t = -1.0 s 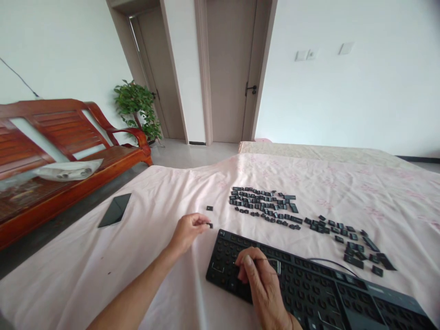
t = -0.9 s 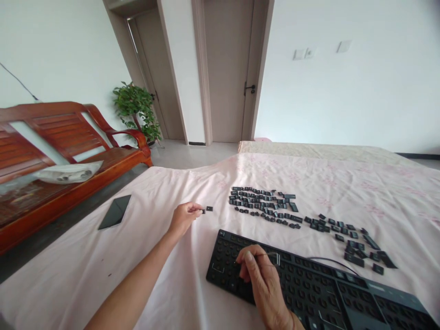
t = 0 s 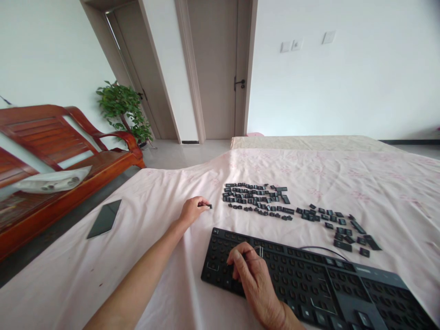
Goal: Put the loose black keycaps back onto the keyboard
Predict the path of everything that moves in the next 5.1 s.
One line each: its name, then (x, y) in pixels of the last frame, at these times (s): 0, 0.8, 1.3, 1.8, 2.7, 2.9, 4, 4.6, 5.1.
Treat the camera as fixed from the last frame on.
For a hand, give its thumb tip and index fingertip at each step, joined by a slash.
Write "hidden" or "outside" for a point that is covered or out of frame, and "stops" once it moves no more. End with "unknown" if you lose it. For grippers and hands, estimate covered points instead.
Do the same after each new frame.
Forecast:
wire keycap puller: (249, 254) hidden hidden (291, 259) (264, 284) (248, 283) (266, 292) (247, 275) (256, 289)
small black keycap: (201, 204) (221, 180) (227, 180) (233, 181) stops
small black keycap: (209, 205) (228, 183) (241, 179) stops
left hand: (209, 207)/(209, 205) (227, 185)/(226, 183) (240, 180)/(239, 178) (239, 174)/(238, 176) (227, 297)/(230, 275) (228, 293)/(229, 277) (229, 289)/(228, 280) (229, 286)/(228, 280) (232, 284)/(228, 287)

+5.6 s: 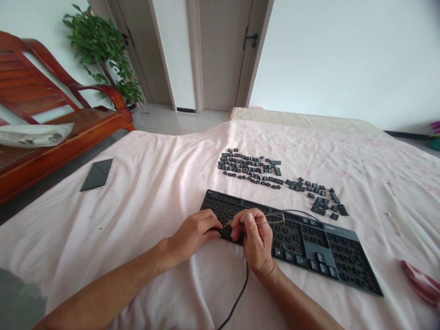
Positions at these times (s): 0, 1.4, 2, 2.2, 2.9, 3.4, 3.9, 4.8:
wire keycap puller: (261, 219) hidden (305, 253) (284, 247) (253, 234) (274, 249) (289, 252) (264, 239)
small black keycap: (224, 229) (242, 150) stops
long black spacebar keycap: hidden hidden (248, 240) (241, 238) (235, 239) (238, 240) (241, 242) (242, 241)
left hand: (221, 231)/(224, 228) (246, 148)/(243, 147) (251, 227)/(255, 226) (242, 248)/(246, 233) (246, 246)/(242, 237) (249, 245)/(245, 239) (248, 249)/(245, 237) (246, 246)/(245, 240)

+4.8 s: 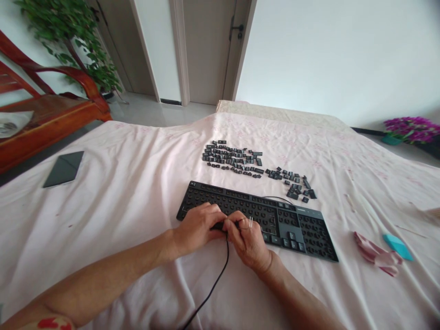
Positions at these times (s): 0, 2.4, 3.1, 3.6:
wire keycap puller: (242, 223) (289, 212) (292, 236) (258, 230)
long black spacebar keycap: (221, 225) (242, 144) stops
left hand: (226, 231)/(225, 226) (238, 144)/(240, 141) (244, 228)/(249, 223) (253, 233)/(244, 234)
right hand: (227, 223)/(226, 230) (273, 207)/(260, 216) (271, 230)/(263, 237) (248, 226)/(248, 236)

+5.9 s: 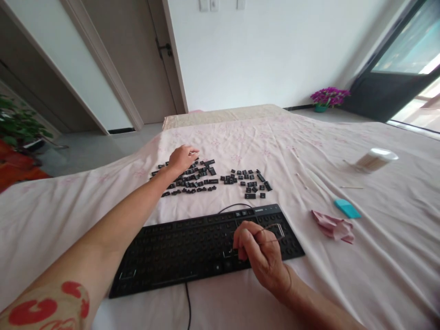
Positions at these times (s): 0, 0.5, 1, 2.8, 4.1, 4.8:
wire keycap puller: (263, 235) (246, 265) (227, 262) (251, 236) (245, 267) (233, 248)
small black keycap: hidden hidden (205, 277) (204, 154) (200, 158) (200, 158)
small black keycap: hidden hidden hidden hidden (213, 286) (221, 256)
left hand: (199, 155)/(199, 152) (209, 266)/(212, 254) (216, 266)/(215, 268) (206, 156)/(206, 156) (229, 265)/(224, 270) (226, 262)/(232, 250)
right hand: (241, 230)/(238, 249) (223, 263)/(221, 279) (207, 261)/(214, 275) (239, 231)/(235, 242) (224, 262)/(228, 277) (240, 254)/(237, 265)

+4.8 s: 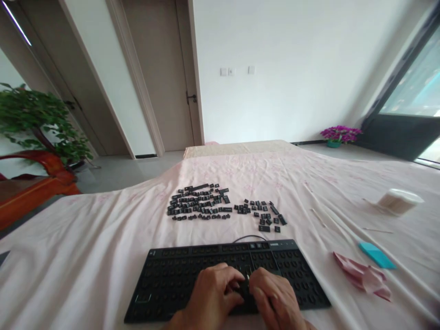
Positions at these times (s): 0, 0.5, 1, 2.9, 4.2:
wire keycap puller: (249, 280) (269, 280) (290, 279) (287, 311) hidden
small black keycap: (237, 286) (221, 180) (224, 185) stops
small black keycap: hidden hidden hidden (251, 304) (228, 184)
left hand: (241, 302)/(247, 288) (222, 182)/(222, 181) (224, 184)/(223, 184) (255, 299)/(253, 303) (230, 183)/(230, 182)

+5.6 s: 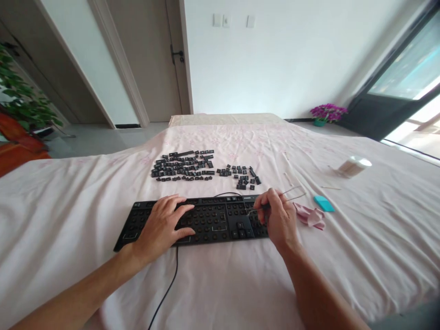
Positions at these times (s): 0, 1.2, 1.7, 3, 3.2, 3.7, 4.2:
wire keycap puller: (278, 200) (260, 217) (255, 221) (277, 231) (285, 225) (278, 215) (272, 215)
black arrow keycap: (240, 225) (240, 225) hidden (244, 219) (246, 220) (227, 171) (229, 173)
left hand: (193, 231)/(194, 208) (236, 230)/(239, 221) (242, 228)/(241, 225) (243, 223)/(250, 221) (242, 226)/(251, 223) (228, 177)/(229, 171) (231, 177)/(233, 176)
right hand: (269, 190)/(263, 204) (246, 212)/(241, 224) (241, 218)/(239, 230) (262, 223)/(253, 230) (272, 216)/(262, 226) (267, 210)/(258, 221) (265, 211)/(253, 224)

